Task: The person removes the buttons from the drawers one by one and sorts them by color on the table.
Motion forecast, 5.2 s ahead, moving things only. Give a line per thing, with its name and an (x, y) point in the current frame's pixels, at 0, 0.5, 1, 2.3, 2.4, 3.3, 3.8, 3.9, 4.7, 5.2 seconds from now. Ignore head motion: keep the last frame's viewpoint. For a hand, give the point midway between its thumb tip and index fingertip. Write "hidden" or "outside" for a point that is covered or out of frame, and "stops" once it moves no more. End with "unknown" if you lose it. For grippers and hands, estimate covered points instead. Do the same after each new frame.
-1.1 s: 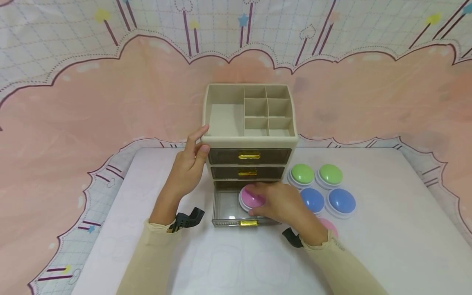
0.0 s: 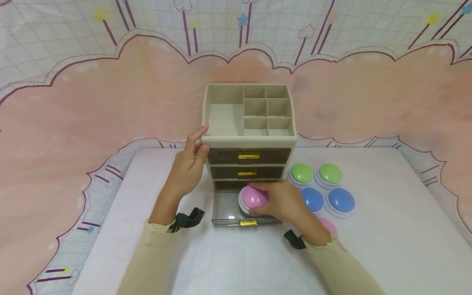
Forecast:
pink round button with white base: (253, 199) (268, 197) (331, 201) (356, 233) stops
right hand: (244, 197) (259, 196) (321, 200) (348, 229) (348, 229) (341, 221) (285, 216) (276, 217) (254, 221) (255, 219)

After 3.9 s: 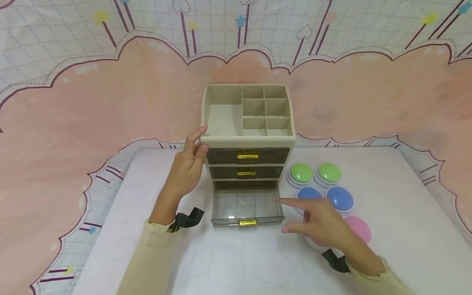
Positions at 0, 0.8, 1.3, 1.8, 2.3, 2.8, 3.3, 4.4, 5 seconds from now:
smoky transparent drawer with gold handle: (247, 206) (247, 207) (247, 207) (247, 200) (245, 196) (246, 195) (245, 195) (245, 191) (245, 187)
right hand: (275, 216) (253, 221) (254, 219) (253, 209) (251, 199) (249, 197) (241, 204) (240, 195) (240, 188)

